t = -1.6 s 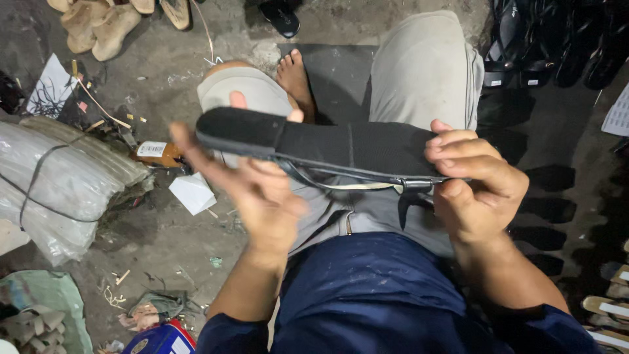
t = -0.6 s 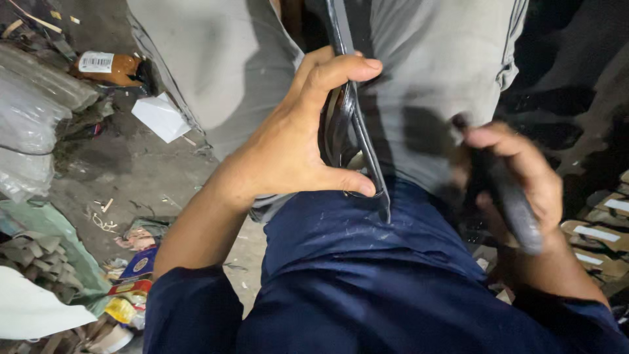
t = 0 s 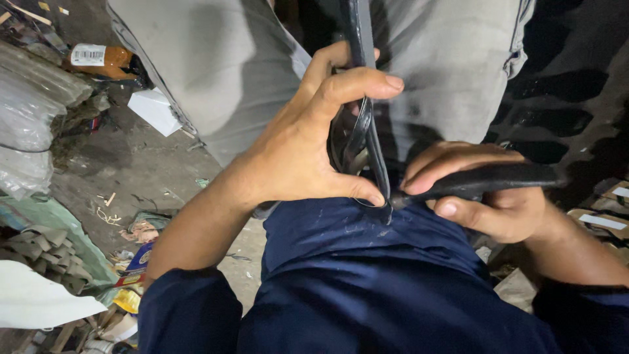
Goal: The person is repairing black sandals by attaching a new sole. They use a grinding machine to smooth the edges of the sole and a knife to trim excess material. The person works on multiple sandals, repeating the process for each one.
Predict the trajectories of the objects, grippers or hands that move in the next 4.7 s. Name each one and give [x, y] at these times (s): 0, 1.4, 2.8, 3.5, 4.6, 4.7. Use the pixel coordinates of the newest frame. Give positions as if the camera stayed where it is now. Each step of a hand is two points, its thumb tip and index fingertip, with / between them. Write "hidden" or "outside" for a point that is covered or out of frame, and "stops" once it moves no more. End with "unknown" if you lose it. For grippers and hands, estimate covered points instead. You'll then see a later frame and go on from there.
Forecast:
black strappy sandal: [364, 108] [487, 87] outside outside outside outside
small black hammer: [477, 181] hidden [423, 133] stops
left hand: [378, 206]/[379, 89] [394, 219]/[404, 125] [180, 19]/outside [78, 21]/outside unknown
right hand: [440, 210]/[418, 189] [519, 106]/[499, 73] [596, 40]/outside outside outside outside

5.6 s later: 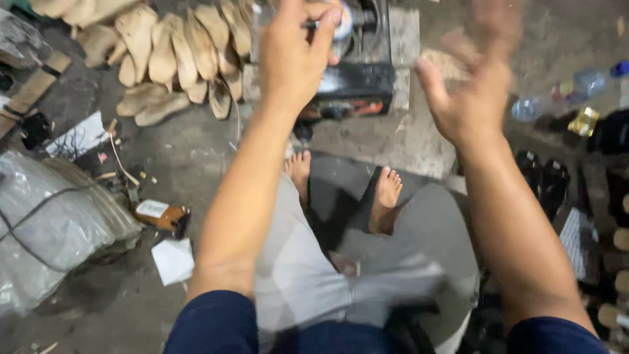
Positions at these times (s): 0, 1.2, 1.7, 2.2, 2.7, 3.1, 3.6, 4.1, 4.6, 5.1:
black rubber sole: [316, 24] [345, 83] [343, 48] [345, 81] [310, 48] [319, 68] [387, 225] [379, 213] stops
black sandal with tan underside: [301, 145] [301, 145] [301, 145] [301, 145] [301, 145] [301, 145] [301, 145] [266, 158] [222, 174] [283, 167]
left hand: [335, 36]/[316, 10] [329, 84]/[338, 63] [326, 82]/[312, 49] [325, 110]/[324, 84] [298, 83]/[281, 63] [312, 101]/[294, 79] [249, 140]/[252, 146] [285, 144]/[277, 132] [205, 183]/[205, 173] [249, 158]/[260, 147]
right hand: [425, 77]/[482, 33] [358, 102]/[364, 70] [363, 74]/[380, 52] [363, 94]/[366, 63] [371, 69]/[380, 24] [381, 90]/[384, 41] [443, 253]/[444, 227] [528, 243]/[534, 236] [421, 188]/[419, 176] [335, 196]/[294, 179]

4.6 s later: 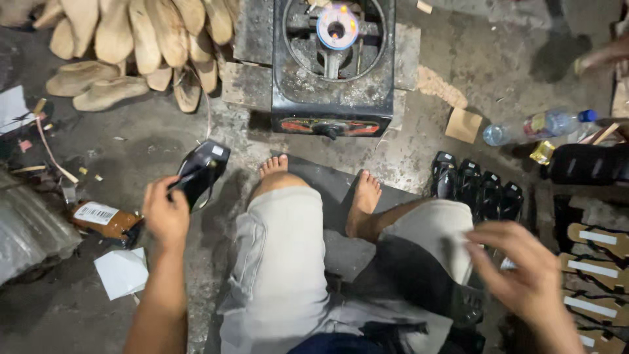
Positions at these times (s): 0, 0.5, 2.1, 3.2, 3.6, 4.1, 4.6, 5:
black rubber sole: [413, 275] [413, 275] [413, 275] [439, 274] [448, 274] [491, 336] [405, 332] [410, 332]
black sandal with tan underside: [200, 175] [328, 192] hidden [412, 197] [375, 291] [380, 287] [376, 283] [380, 277]
left hand: [177, 186]/[177, 174] [300, 212]/[325, 206] [379, 143]/[378, 132] [387, 168]/[387, 122] [359, 264]/[365, 218] [365, 276]/[374, 233] [368, 298]/[393, 262] [376, 309]/[394, 268]
right hand: [469, 250]/[473, 238] [396, 265]/[352, 243] unknown

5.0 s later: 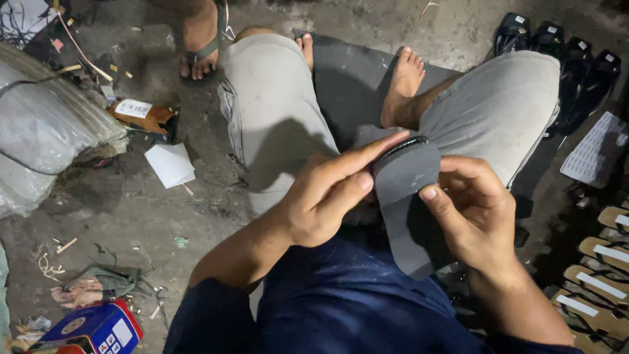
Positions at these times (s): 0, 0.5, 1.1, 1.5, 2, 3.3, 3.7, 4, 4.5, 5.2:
black rubber sole: [413, 206] [402, 209] [432, 175] [442, 181] [429, 199] [418, 192] [427, 189] [418, 184] [371, 127] [353, 132]
black sandal with tan underside: [393, 157] [379, 163] [441, 136] [432, 143] [424, 155] [430, 154] [442, 152] [431, 152] [366, 168] [349, 150]
left hand: [369, 175]/[397, 132] [383, 185]/[396, 146] [334, 157]/[328, 117] [392, 231]/[388, 163] [409, 205]/[385, 149] [426, 176]/[428, 137] [429, 166]/[428, 146] [402, 155]/[404, 137] [329, 100]/[329, 79] [443, 176]/[453, 160]
right hand: [425, 191]/[434, 165] [416, 203]/[427, 167] [501, 202]/[512, 182] [492, 146]/[503, 134] [474, 169]/[489, 142] [458, 166]/[468, 157] [453, 163]/[466, 152] [467, 160]/[468, 143] [460, 212]/[475, 162] [438, 183]/[453, 161]

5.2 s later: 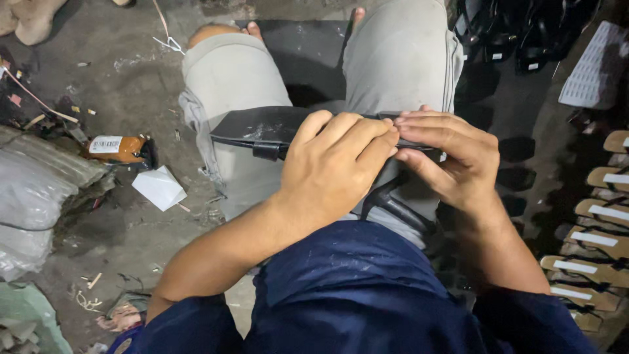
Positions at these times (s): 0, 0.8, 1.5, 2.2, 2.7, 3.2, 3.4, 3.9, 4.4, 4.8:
black rubber sole: [295, 126] [322, 124] [327, 127] [525, 202] [426, 193] [373, 183] [380, 168] [378, 161] [374, 169] [340, 160]
black sandal with tan underside: [290, 148] [319, 142] [325, 140] [501, 269] [396, 270] [372, 221] [367, 214] [356, 221] [341, 232] [344, 178]
left hand: [388, 151]/[392, 132] [400, 151]/[391, 139] [407, 156]/[400, 138] [469, 276]/[485, 250] [367, 272]/[351, 243] [350, 251]/[308, 232] [360, 249]/[331, 213] [366, 234]/[341, 218] [329, 240]/[310, 215] [316, 185]/[313, 160]
right hand: [396, 155]/[404, 130] [415, 155]/[415, 137] [429, 152]/[423, 139] [540, 322]/[552, 273] [409, 305]/[400, 258] [375, 238]/[375, 201] [362, 233]/[365, 201] [360, 227]/[373, 213] [349, 232]/[354, 211] [366, 172]/[367, 157]

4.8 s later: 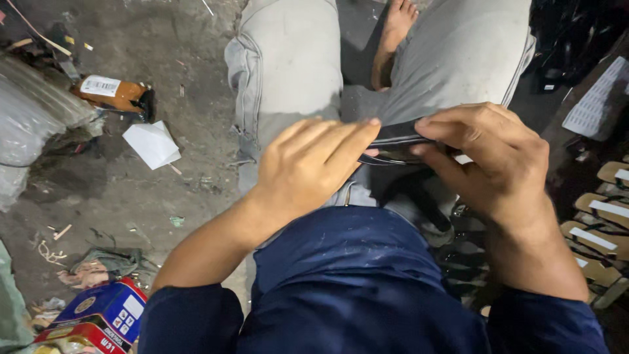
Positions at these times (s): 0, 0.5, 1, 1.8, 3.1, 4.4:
small black hammer: [423, 211] hidden hidden hidden [429, 232] [422, 221]
black rubber sole: [395, 133] hidden hidden hidden [364, 169] [359, 162]
black sandal with tan underside: [395, 152] [448, 89] [349, 102] [370, 155] [347, 158] [343, 155]
left hand: [362, 156]/[368, 127] [349, 152]/[352, 115] [337, 121]/[347, 114] [342, 130]/[346, 117] [346, 228]/[344, 122] [344, 209]/[350, 124]
right hand: [416, 150]/[428, 133] [419, 193]/[439, 131] [382, 152]/[384, 152] [398, 183]/[398, 182] [389, 246]/[383, 231] [369, 218]/[370, 207]

